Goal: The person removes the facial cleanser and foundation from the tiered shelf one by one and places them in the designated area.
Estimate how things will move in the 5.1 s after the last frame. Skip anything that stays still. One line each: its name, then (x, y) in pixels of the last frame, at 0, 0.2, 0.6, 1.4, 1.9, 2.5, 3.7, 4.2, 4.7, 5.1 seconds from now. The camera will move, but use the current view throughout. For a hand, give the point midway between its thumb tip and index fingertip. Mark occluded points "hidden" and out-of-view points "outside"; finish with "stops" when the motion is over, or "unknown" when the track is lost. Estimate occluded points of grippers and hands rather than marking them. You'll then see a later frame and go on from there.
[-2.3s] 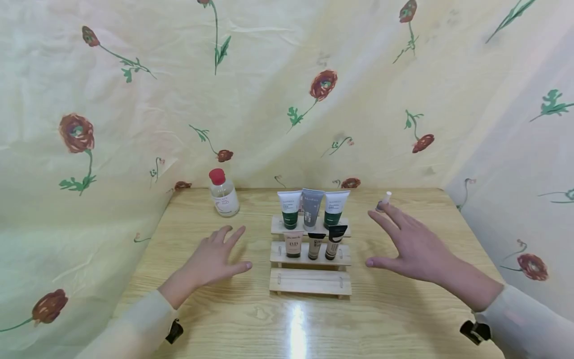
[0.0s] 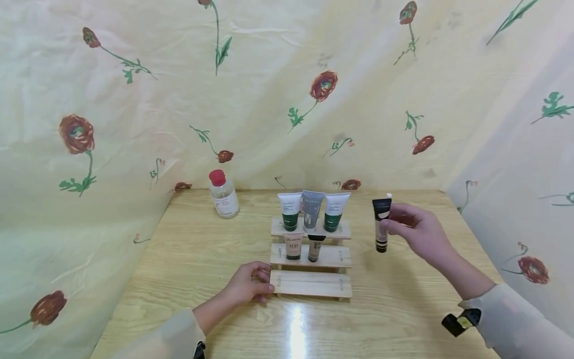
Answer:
black and beige foundation tube: (382, 224) (393, 232) (379, 244) (366, 247) stops
tan foundation tube with black cap: (315, 248) (315, 248) (315, 248) (315, 248) (315, 248) (315, 248) (315, 248) (316, 248) (360, 226) (386, 233)
right hand: (391, 217) (403, 221) (388, 232) (372, 236) (371, 235) (374, 234) (329, 246) (329, 245) (371, 222) (396, 225)

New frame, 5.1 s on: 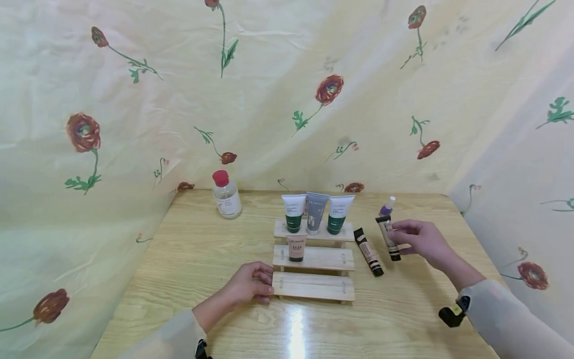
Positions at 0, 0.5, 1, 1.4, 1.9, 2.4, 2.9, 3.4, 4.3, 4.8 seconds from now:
tan foundation tube with black cap: (389, 238) (385, 253) stops
pink BB cream tube: (296, 248) (296, 248) (296, 248) (296, 248) (296, 248) (296, 248) (296, 249) (297, 249) (387, 222) (410, 240)
right hand: (399, 230) (394, 245) (392, 245) (396, 237) (366, 239) (319, 247) (309, 247) (307, 247) (398, 217) (419, 231)

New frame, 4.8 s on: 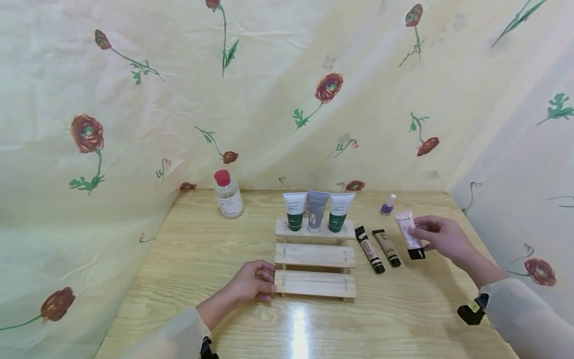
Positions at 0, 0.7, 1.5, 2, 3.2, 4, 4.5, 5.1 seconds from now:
white and green cleanser tube: (339, 212) (339, 212) (339, 212) (339, 212) (355, 215) (386, 291) (384, 303) (384, 303)
right hand: (420, 227) (418, 237) (410, 221) (365, 213) (366, 215) (399, 287) (395, 298) (395, 295)

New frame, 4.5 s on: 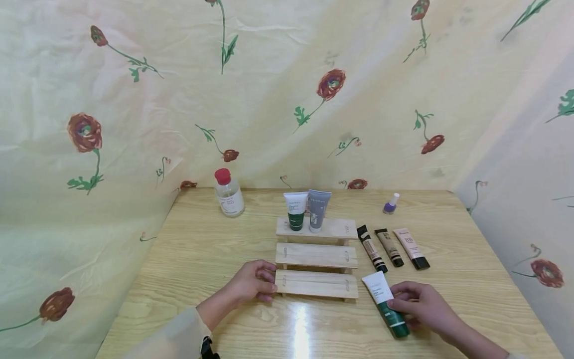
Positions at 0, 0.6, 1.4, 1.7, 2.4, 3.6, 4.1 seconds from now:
gray cleanser tube: (317, 210) (317, 210) (317, 210) (317, 210) (317, 211) (401, 259) (417, 300)
right hand: (398, 299) (397, 296) (357, 224) (336, 214) (327, 211) (410, 253) (425, 293)

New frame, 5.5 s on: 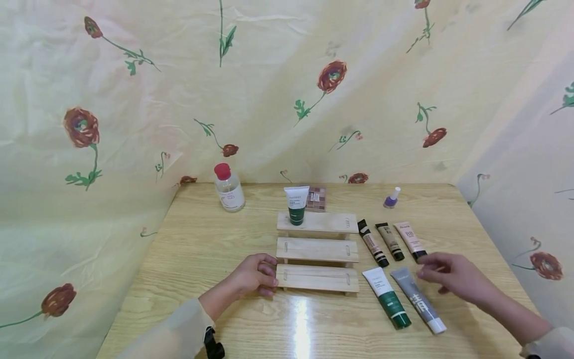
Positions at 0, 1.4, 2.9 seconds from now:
white and green cleanser tube: (297, 205) (297, 206) (398, 228)
right hand: (427, 268) (310, 207) (410, 225)

